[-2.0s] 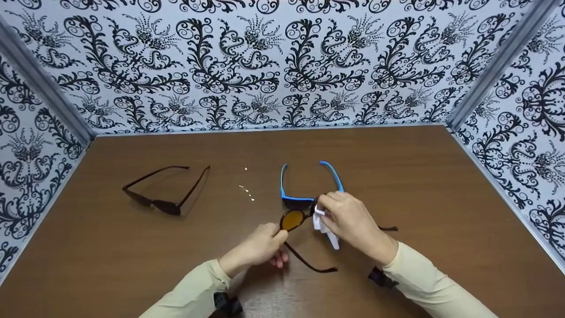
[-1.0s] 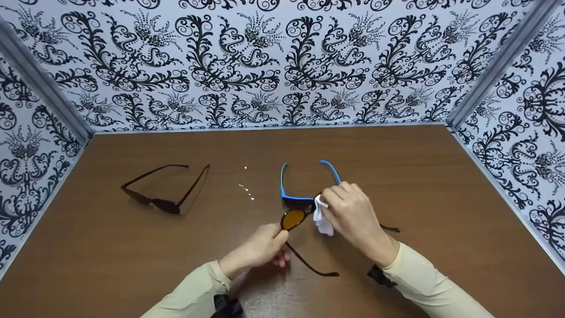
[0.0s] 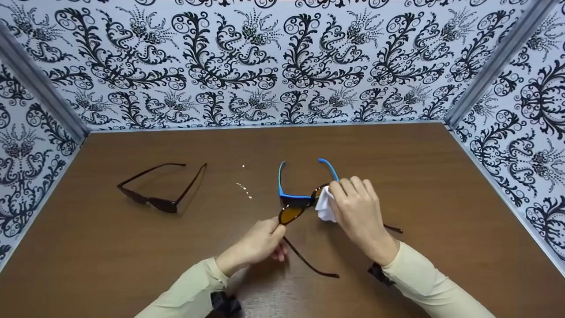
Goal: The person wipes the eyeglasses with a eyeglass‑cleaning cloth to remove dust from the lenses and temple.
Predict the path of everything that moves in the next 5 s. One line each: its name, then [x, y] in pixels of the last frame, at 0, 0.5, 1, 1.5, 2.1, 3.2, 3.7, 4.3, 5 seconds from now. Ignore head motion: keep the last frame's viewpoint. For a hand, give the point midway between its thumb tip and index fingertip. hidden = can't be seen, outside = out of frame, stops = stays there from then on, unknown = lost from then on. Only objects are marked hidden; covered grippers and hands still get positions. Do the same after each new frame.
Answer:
dark-framed glasses with amber lenses: [309, 202] [305, 200] [291, 190] [273, 180] [279, 180] [300, 199] [307, 200] [285, 184] [269, 174]
white cleaning cloth: [325, 206] [323, 200] [327, 205] [370, 192] [356, 211] [342, 199] [342, 199] [342, 210] [348, 228]
left hand: [290, 232] [285, 231] [278, 224] [262, 216] [264, 218] [279, 238] [281, 233] [266, 217] [255, 210]
right hand: [332, 194] [334, 193] [338, 194] [383, 179] [360, 197] [349, 186] [351, 186] [351, 197] [355, 213]

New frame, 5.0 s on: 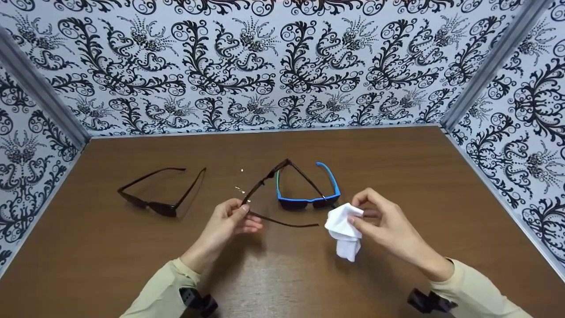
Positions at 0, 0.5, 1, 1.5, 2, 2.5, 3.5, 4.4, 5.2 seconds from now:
dark-framed glasses with amber lenses: [267, 178] [278, 187] [291, 198] [303, 209] [287, 199] [277, 189] [295, 199] [299, 195] [275, 185]
white cleaning cloth: [344, 230] [340, 228] [336, 217] [332, 215] [342, 228] [345, 226] [294, 244] [286, 233] [318, 249]
left hand: [253, 213] [260, 221] [272, 232] [279, 243] [270, 233] [261, 225] [279, 232] [279, 229] [257, 216]
right hand: [351, 215] [341, 213] [340, 207] [340, 205] [350, 217] [348, 220] [292, 239] [289, 234] [321, 250]

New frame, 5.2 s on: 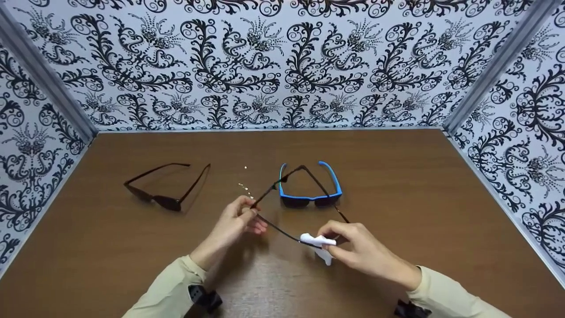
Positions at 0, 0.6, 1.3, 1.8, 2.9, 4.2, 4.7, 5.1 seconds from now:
dark-framed glasses with amber lenses: [278, 182] [277, 193] [294, 200] [297, 201] [279, 198] [251, 182] [261, 194] [260, 196]
white cleaning cloth: [319, 245] [317, 254] [295, 236] [288, 239] [342, 228] [338, 239] [339, 237] [339, 233]
left hand: [260, 211] [259, 214] [280, 225] [284, 226] [257, 223] [212, 202] [223, 205] [222, 202]
right hand: [322, 246] [324, 253] [299, 234] [291, 233] [352, 224] [348, 233] [349, 233] [350, 227]

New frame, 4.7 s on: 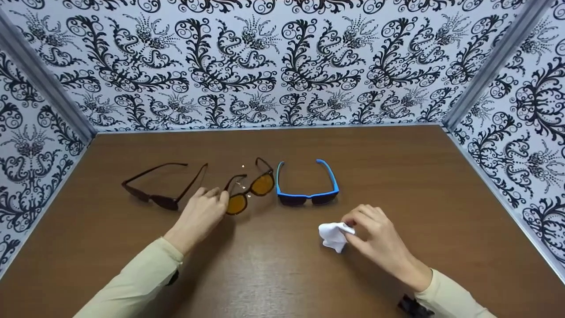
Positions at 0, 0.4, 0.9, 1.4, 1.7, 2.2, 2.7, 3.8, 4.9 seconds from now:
blue-framed sunglasses: [308, 197] [308, 197] [308, 197] [308, 197] [309, 194] [316, 191] [332, 195] [323, 190] [325, 198]
white cleaning cloth: [335, 235] [335, 230] [335, 227] [339, 227] [339, 227] [338, 220] [345, 209] [316, 214] [331, 222]
left hand: [219, 204] [219, 201] [246, 193] [280, 198] [279, 198] [283, 198] [305, 219] [308, 230] [304, 240]
right hand: [345, 230] [346, 225] [346, 221] [349, 221] [350, 222] [349, 211] [349, 202] [316, 218] [324, 216]

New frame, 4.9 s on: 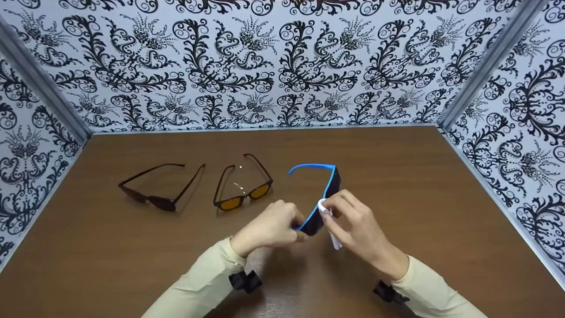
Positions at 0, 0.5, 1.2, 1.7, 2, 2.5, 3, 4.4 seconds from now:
blue-framed sunglasses: [323, 198] [319, 193] [317, 203] [316, 213] stops
white cleaning cloth: [329, 222] [326, 232] [328, 236] [341, 214] [339, 207] [340, 211] [338, 212] [348, 206]
left hand: [302, 240] [306, 239] [300, 245] [292, 251] [294, 256] [289, 254] [293, 254] [293, 257]
right hand: [323, 216] [324, 221] [322, 226] [342, 201] [335, 203] [337, 207] [335, 210] [342, 204]

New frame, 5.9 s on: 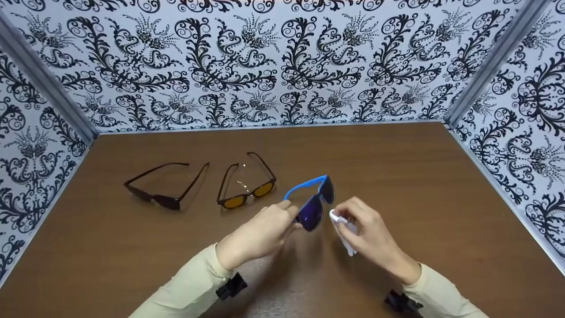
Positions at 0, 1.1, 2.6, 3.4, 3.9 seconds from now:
blue-framed sunglasses: [318, 194] [317, 191] [327, 207] [329, 202] [331, 209]
white cleaning cloth: [343, 231] [316, 221] [304, 213] [306, 212] [310, 223]
left hand: [301, 228] [286, 214] [309, 239] stops
right hand: [336, 222] [311, 221] [308, 218] [308, 216] [315, 228]

